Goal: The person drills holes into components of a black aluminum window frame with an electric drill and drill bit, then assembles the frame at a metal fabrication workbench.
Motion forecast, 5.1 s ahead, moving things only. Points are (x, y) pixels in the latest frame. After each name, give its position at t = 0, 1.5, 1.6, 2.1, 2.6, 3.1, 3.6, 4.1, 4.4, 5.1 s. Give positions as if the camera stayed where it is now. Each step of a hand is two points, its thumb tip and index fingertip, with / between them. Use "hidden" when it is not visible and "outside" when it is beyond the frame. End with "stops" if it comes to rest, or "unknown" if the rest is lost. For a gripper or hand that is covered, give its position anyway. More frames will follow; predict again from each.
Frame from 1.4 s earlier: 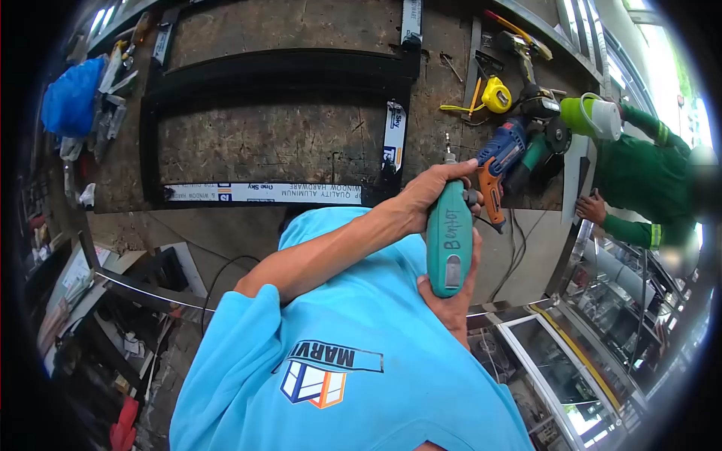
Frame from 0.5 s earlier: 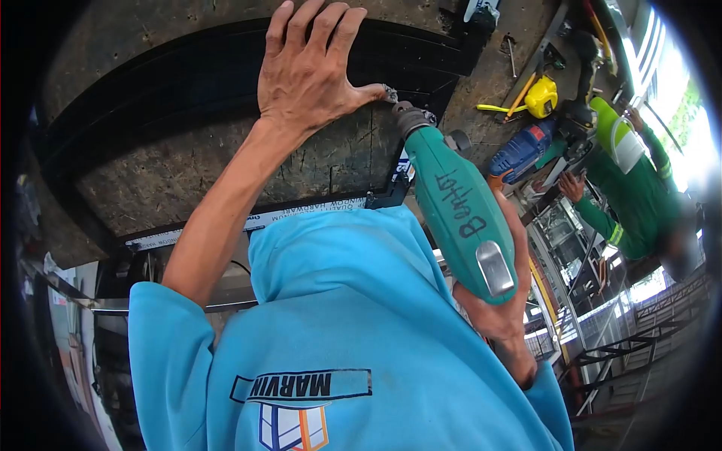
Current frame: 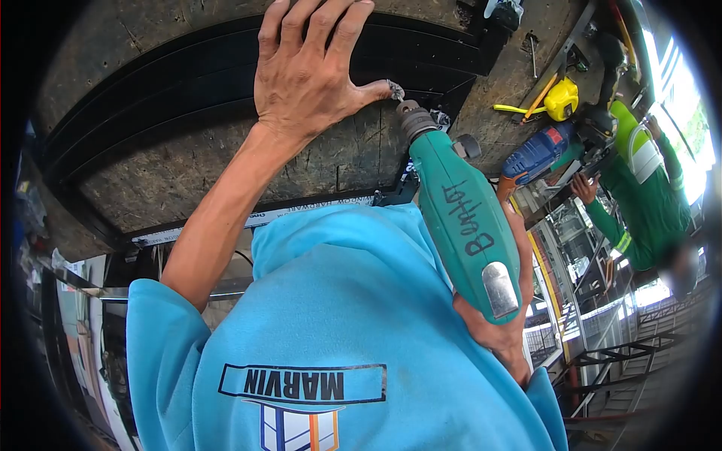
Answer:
green electric drill: (465, 220) (466, 218) (467, 218) (444, 221) (441, 222) (453, 219) (515, 222) (516, 180) stops
right hand: (458, 296)/(504, 209) (452, 290)/(501, 206) (459, 293)/(503, 206) (429, 286)/(485, 207) (417, 286)/(486, 198) (443, 287)/(494, 197) (506, 309)/(556, 202) (506, 261)/(562, 173) stops

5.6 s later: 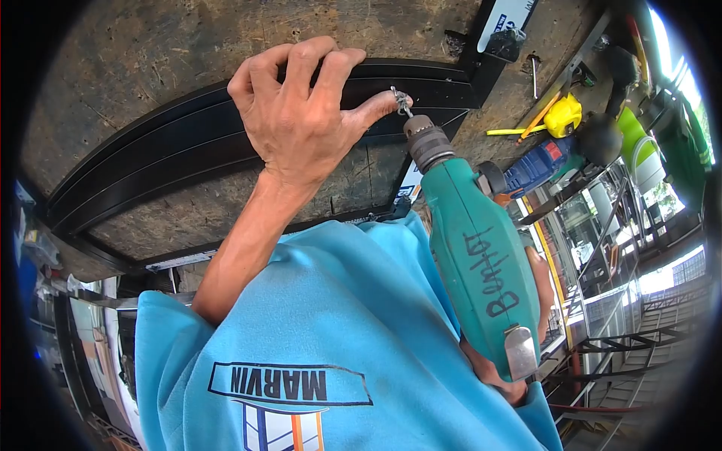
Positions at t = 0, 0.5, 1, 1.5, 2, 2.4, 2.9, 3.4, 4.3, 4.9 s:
green electric drill: (481, 257) (475, 257) (462, 261) (457, 254) (491, 310) (208, 369) (110, 341) (99, 332) stops
left hand: (392, 101)/(354, 64) (351, 142)/(368, 56) (354, 142)/(365, 57) (356, 139)/(366, 57) (339, 184)/(309, 104) (80, 243)/(38, 246) (87, 249)/(50, 222) (86, 229)/(55, 207) unknown
right hand: (468, 328)/(532, 251) (458, 345)/(533, 246) (444, 342)/(520, 251) (464, 326)/(519, 237) (464, 361)/(495, 318) (226, 408)/(228, 383) (139, 380)/(100, 357) (119, 370)/(90, 338) stops

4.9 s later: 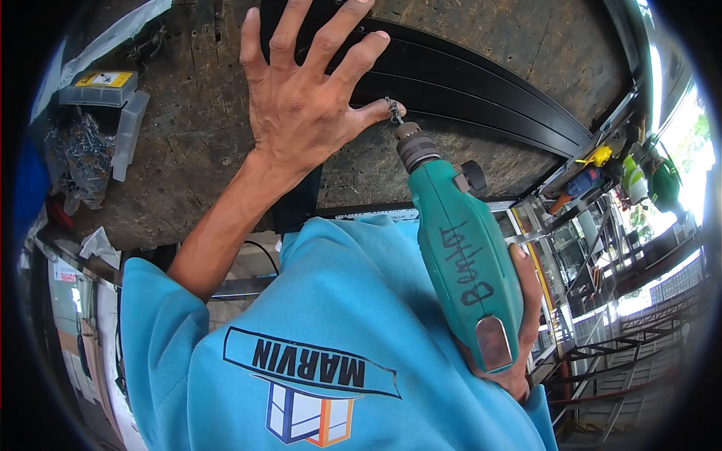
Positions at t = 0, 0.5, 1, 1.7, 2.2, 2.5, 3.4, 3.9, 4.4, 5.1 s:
green electric drill: (466, 255) (454, 254) (472, 246) (442, 265) (547, 238) (536, 217) (528, 214) (523, 216) (521, 219) (511, 202)
left hand: (396, 104)/(380, 28) (352, 114)/(395, 45) (351, 117)/(390, 48) (355, 119)/(390, 48) (410, 111)/(385, 25) (417, 88)/(393, 25) (403, 66)/(395, 28) (398, 66)/(395, 29) unknown
right hand: (441, 328)/(515, 243) (435, 331)/(498, 246) (446, 331)/(518, 230) (445, 325)/(494, 245) (535, 332)/(599, 235) (573, 308)/(585, 213) (536, 323)/(578, 214) (531, 321)/(578, 206) (581, 284)/(550, 215) (530, 332)/(575, 215)

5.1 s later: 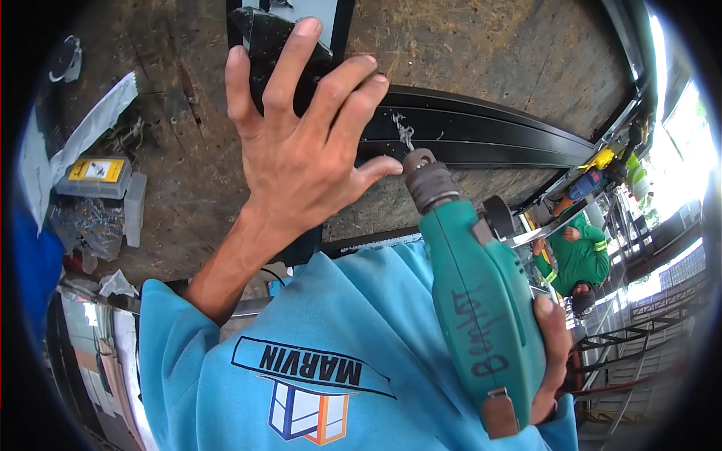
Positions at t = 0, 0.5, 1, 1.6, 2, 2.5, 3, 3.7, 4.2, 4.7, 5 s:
green electric drill: (479, 304) (486, 289) (492, 277) (532, 358) (530, 269) (580, 171) (579, 176) (578, 181) stops
blue and orange drill with hole saw: (584, 186) (584, 186) (584, 186) (584, 186) (584, 186) (584, 186) (584, 186) (584, 188) (585, 234) (591, 249) (592, 239)
black aluminum window frame: (426, 201) (426, 201) (426, 201) (426, 201) (426, 201) (426, 201) (426, 201) (426, 201) (426, 201) (461, 157) (460, 185)
left hand: (368, 144)/(379, 92) (372, 139)/(377, 93) (383, 142)/(372, 92) (419, 168)/(397, 113) (162, 148)/(94, 167) (523, 249)/(522, 236) (605, 369)/(615, 362) (443, 239)/(433, 240) (484, 234)/(485, 231) (423, 219)/(397, 217) (432, 251)/(403, 227)

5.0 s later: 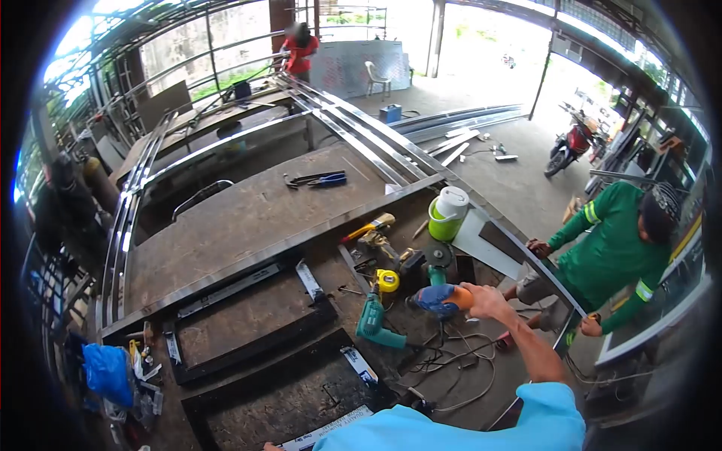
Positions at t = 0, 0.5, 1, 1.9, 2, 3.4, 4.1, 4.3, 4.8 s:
blue and orange drill with hole saw: (440, 299) (441, 299) (427, 301) outside outside outside (369, 426) (331, 441) (322, 434)
black aluminum window frame: (288, 406) (202, 427) (128, 382) (272, 402) (273, 403) (287, 392) stops
left hand: (266, 436)/(267, 439) outside unknown
right hand: (468, 314)/(462, 286) (471, 316)/(459, 290) (459, 312)/(442, 287) outside outside outside outside outside outside

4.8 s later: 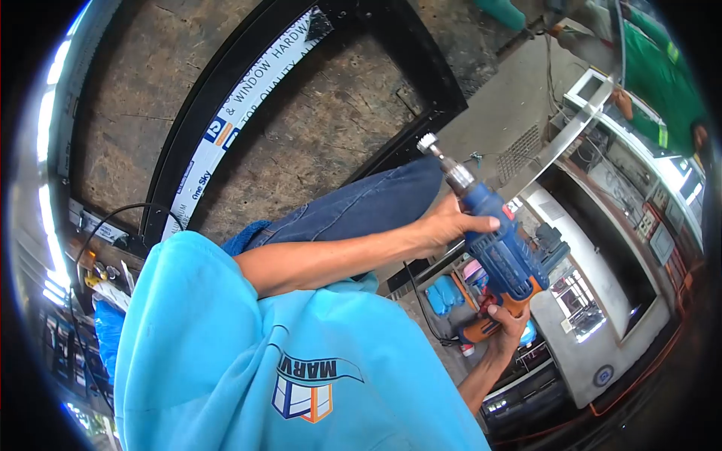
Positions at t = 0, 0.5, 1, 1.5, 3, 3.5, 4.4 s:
blue and orange drill with hole saw: (499, 246) (495, 236) (498, 233) (494, 230) (460, 245) stops
left hand: (499, 221)/(495, 201) (495, 212)/(473, 184) (490, 201)/(473, 181) (477, 175)/(489, 188) (468, 170)/(482, 200) (463, 177)/(476, 204) (464, 175)/(475, 208)
right hand: (494, 308)/(510, 281) (494, 299)/(504, 276) (496, 301)/(512, 280) (494, 319)/(532, 297) (436, 294)/(438, 288) (458, 299)/(460, 290) (460, 322)/(472, 291)

